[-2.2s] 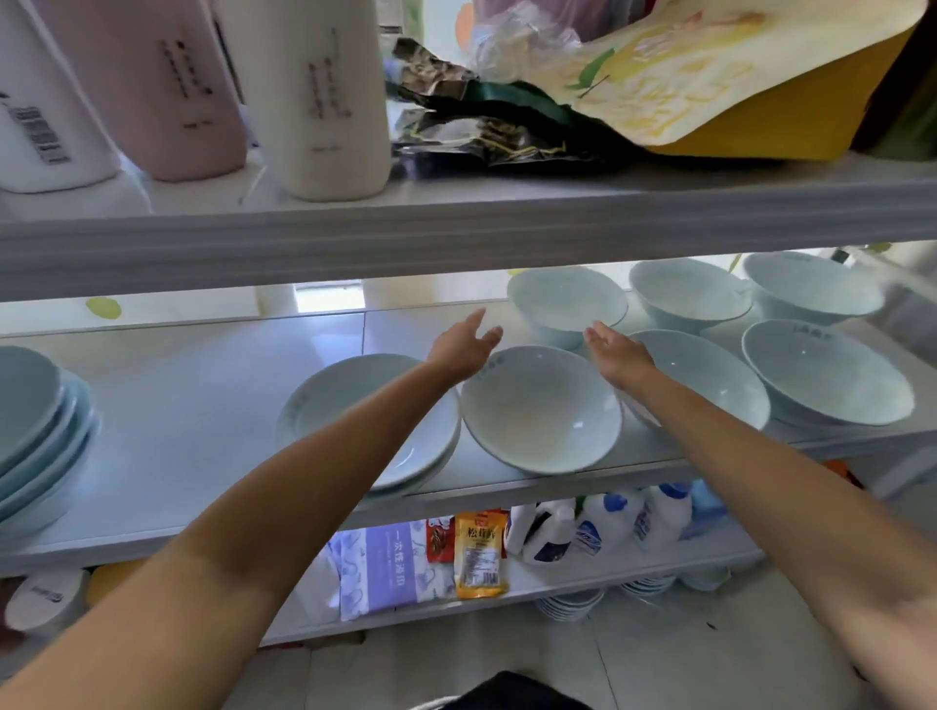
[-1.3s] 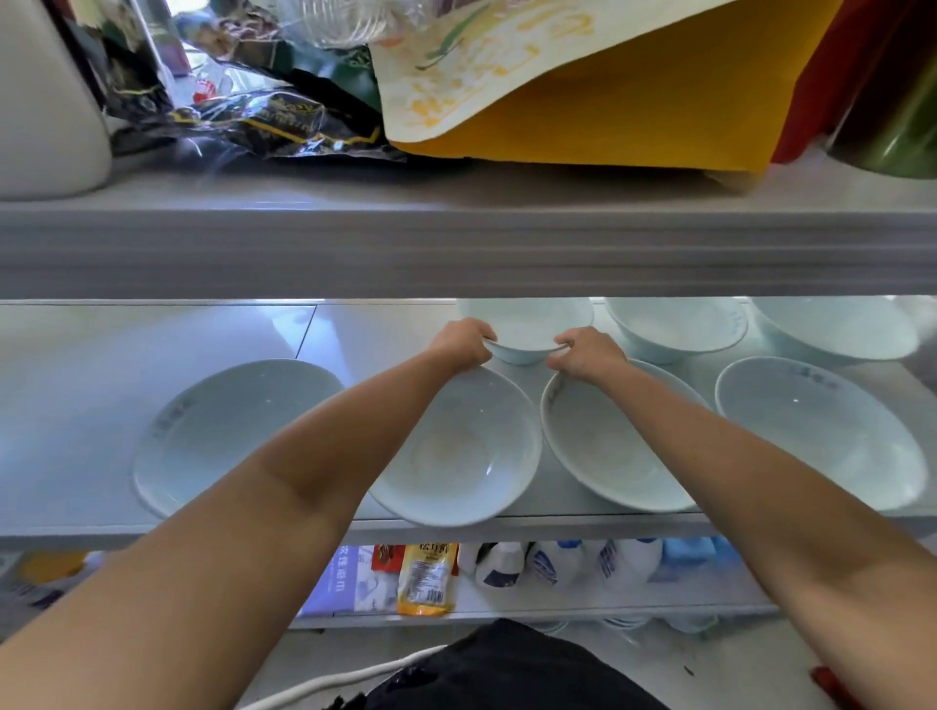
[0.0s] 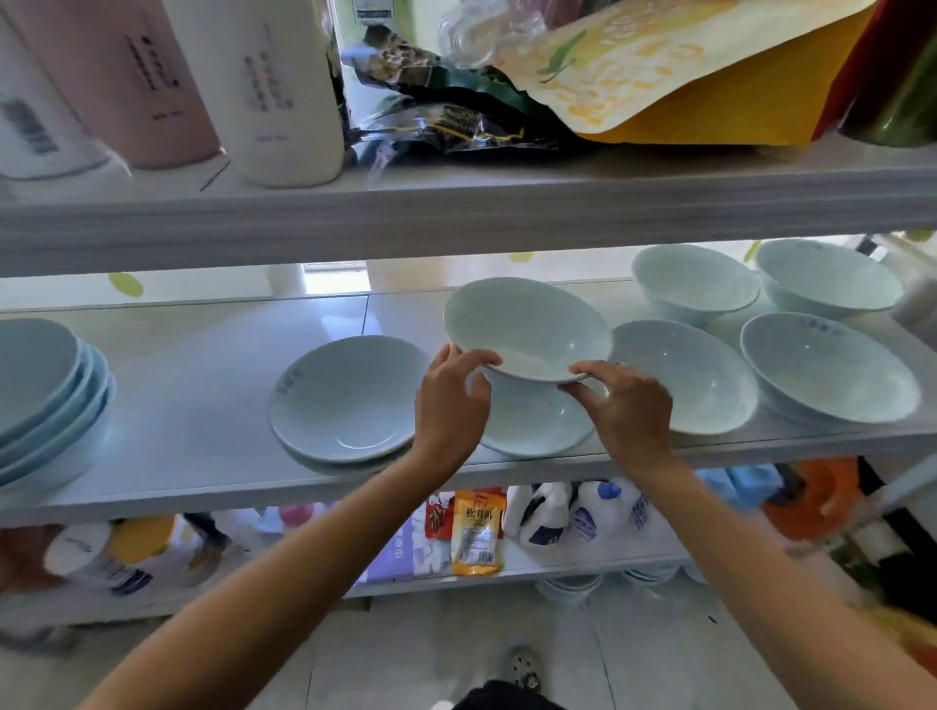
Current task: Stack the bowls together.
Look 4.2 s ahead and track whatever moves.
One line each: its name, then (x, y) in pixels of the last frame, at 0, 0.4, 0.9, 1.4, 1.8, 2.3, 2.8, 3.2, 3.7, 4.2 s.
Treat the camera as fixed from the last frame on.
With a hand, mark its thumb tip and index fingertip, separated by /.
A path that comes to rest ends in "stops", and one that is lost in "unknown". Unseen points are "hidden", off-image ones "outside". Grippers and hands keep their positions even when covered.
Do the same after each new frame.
pale blue bowl: (527, 331) (520, 381) (525, 382) (530, 374) (505, 318) (358, 356) (350, 369) stops
pale blue bowl: (533, 420) (533, 420) (524, 447) (532, 431) (511, 376) (369, 416) (349, 436) stops
left hand: (483, 372)/(500, 361) (470, 427)/(487, 399) (481, 417)/(461, 429) (487, 423)/(484, 406) (450, 368)/(451, 355) (298, 420)/(302, 412) (245, 364)/(228, 385) (504, 328)/(477, 276) (686, 298)/(655, 271) (682, 296)/(665, 307)
right hand: (559, 385)/(575, 369) (560, 438)/(570, 419) (562, 420)/(558, 424) (568, 432)/(571, 415) (545, 369)/(547, 348) (398, 402)/(404, 396) (459, 355)/(456, 388) (695, 323)/(707, 322) (748, 309)/(751, 291) (733, 288)/(723, 303)

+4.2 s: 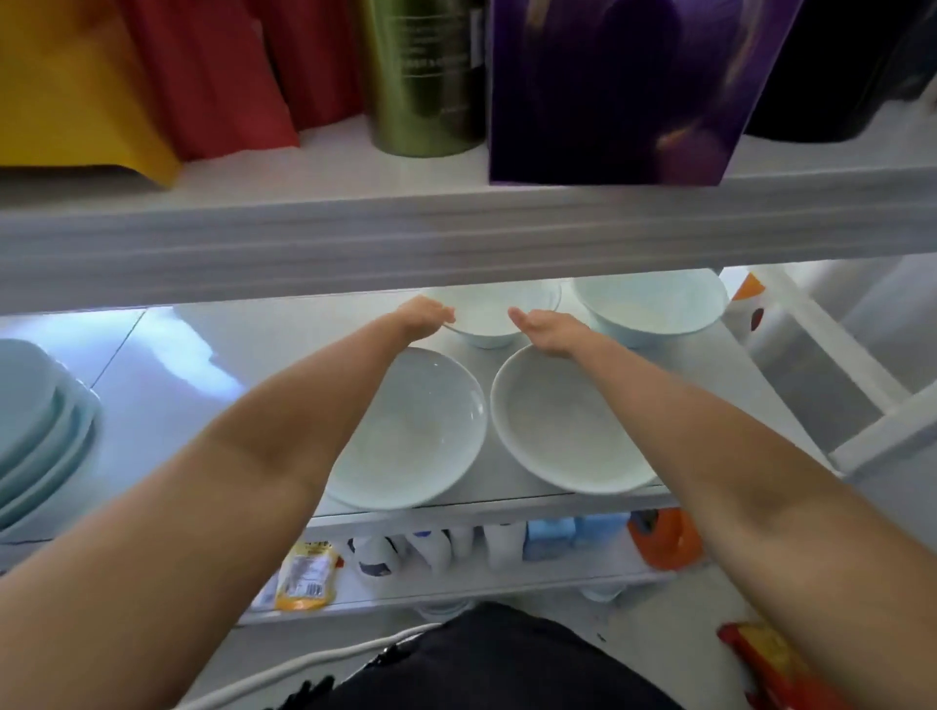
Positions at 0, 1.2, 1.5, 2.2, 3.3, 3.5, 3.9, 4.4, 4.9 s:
pale blue bowl: (490, 310) (390, 376) (384, 405) stops
pale blue bowl with lettering: (650, 303) (650, 303) (650, 303) (650, 303) (660, 300) (664, 297) (642, 288) (599, 372) (590, 401)
left hand: (455, 316)/(450, 327) (322, 413)/(340, 415) (325, 463)/(342, 447) (567, 315)/(552, 287) (598, 311)/(621, 314) (592, 299)/(624, 299) (554, 316)/(596, 296) (516, 435)/(562, 410) (549, 491)/(519, 409)
right hand: (511, 307)/(524, 321) (402, 439)/(450, 411) (408, 476)/(449, 442) (690, 343)/(695, 333) (694, 315)/(675, 334) (702, 312)/(680, 328) (709, 291)/(671, 317) (678, 409)/(637, 428) (687, 437)/(718, 411)

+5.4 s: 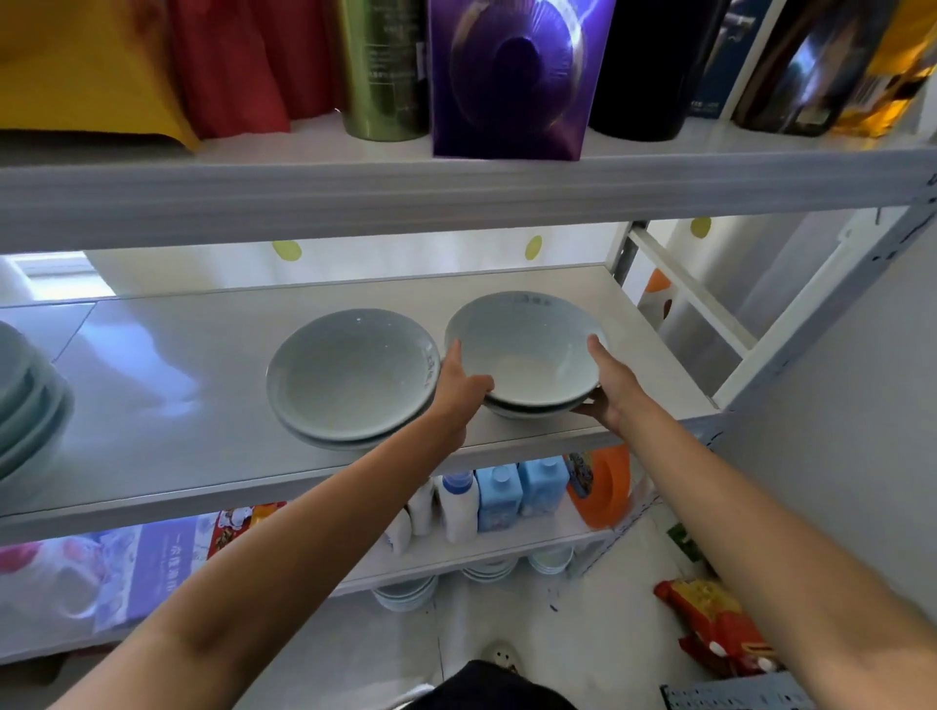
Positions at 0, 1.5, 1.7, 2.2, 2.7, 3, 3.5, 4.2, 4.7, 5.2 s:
pale blue bowl: (353, 373) (353, 373) (353, 373) (367, 425) (369, 427) (376, 429) (345, 434) (221, 459) (206, 459) (207, 458)
pale blue bowl: (354, 442) (354, 442) (354, 442) (357, 444) (361, 443) (369, 443) (340, 447) (215, 475) (202, 474) (206, 473)
pale blue bowl with lettering: (524, 347) (371, 335) (364, 342) (363, 340) (364, 341) (368, 342) (338, 346) (221, 362) (208, 362) (208, 361)
pale blue bowl with lettering: (530, 410) (374, 408) (367, 416) (368, 412) (370, 414) (378, 416) (346, 421) (221, 443) (206, 445) (205, 442)
left hand: (492, 386)/(461, 339) (294, 388)/(286, 348) (283, 394)/(275, 352) (275, 355)/(276, 348) (255, 347)/(294, 358) (232, 355)/(290, 354) (198, 351)/(261, 354) (41, 382)/(124, 375) (21, 382)/(101, 372) (7, 385)/(102, 376)
right hand: (584, 336)/(571, 355) (417, 309)/(429, 334) (407, 321)/(418, 343) (412, 327)/(419, 341) (439, 323)/(406, 334) (443, 334)/(420, 343) (400, 338)/(377, 345) (266, 360)/(243, 367) (247, 364)/(237, 368) (246, 363)/(235, 369)

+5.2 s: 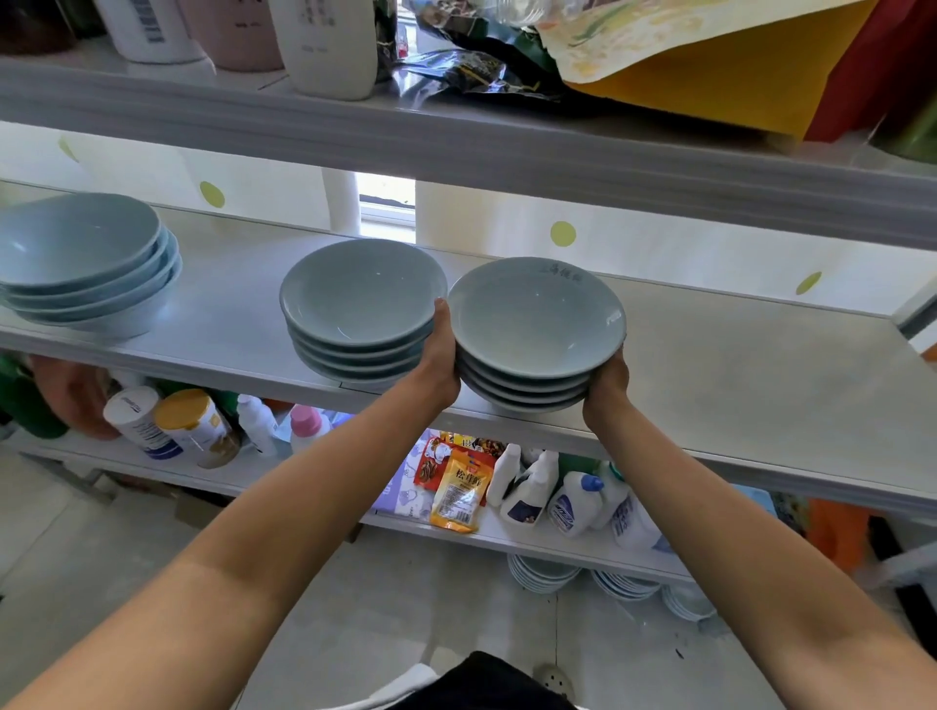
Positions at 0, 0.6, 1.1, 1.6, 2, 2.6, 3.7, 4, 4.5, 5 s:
stack of pale blue bowls: (86, 262) (86, 262) (86, 262) (86, 262) (86, 262) (86, 262) (170, 272) (215, 279) (245, 288) (251, 291)
left hand: (443, 299)/(482, 309) (442, 357)/(439, 352) (268, 332)/(294, 343) (304, 265)/(340, 285) (270, 276)/(299, 291) outside (63, 212)/(99, 229) (118, 221)/(157, 241) (148, 230)/(185, 249) (136, 211)/(127, 189)
right hand: (606, 328)/(580, 330) (586, 388)/(562, 396) (428, 333)/(434, 339) (402, 318)/(435, 322) (389, 327)/(430, 346) (178, 331)/(224, 254) (185, 243)/(192, 254) (224, 253)/(219, 267) (250, 267)/(254, 280) (185, 215)/(259, 234)

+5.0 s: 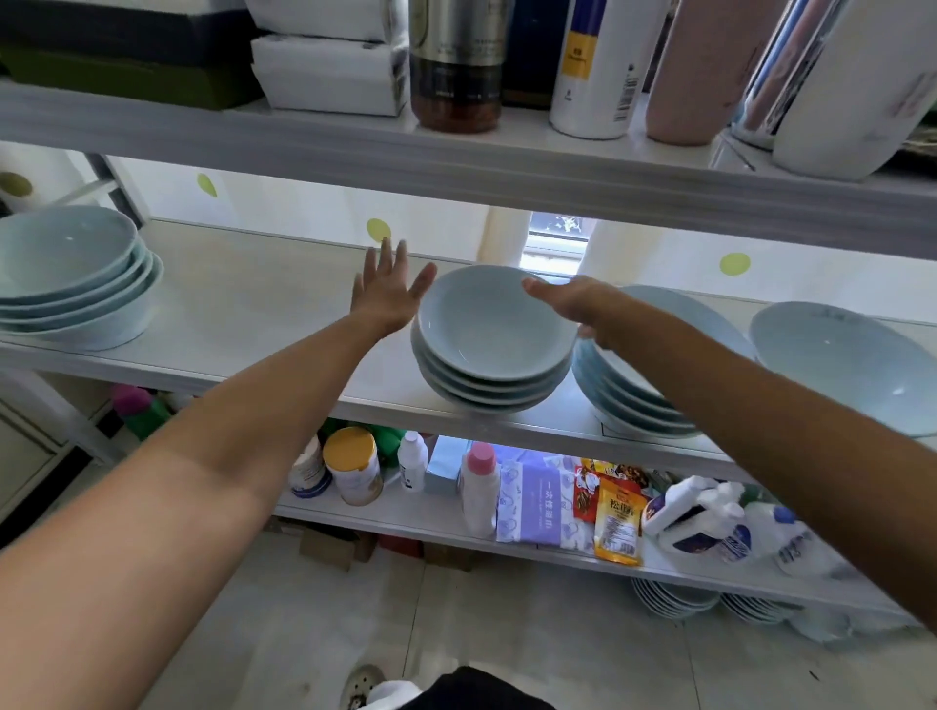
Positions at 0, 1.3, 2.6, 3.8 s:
stack of pale blue bowls: (73, 275) (77, 272) (308, 300) (345, 314)
left hand: (432, 268)/(400, 242) outside (215, 273)/(231, 267) (261, 285)/(266, 283)
right hand: (525, 277)/(559, 289) (68, 281)/(110, 256) (326, 312)/(347, 321) (377, 309)/(395, 340)

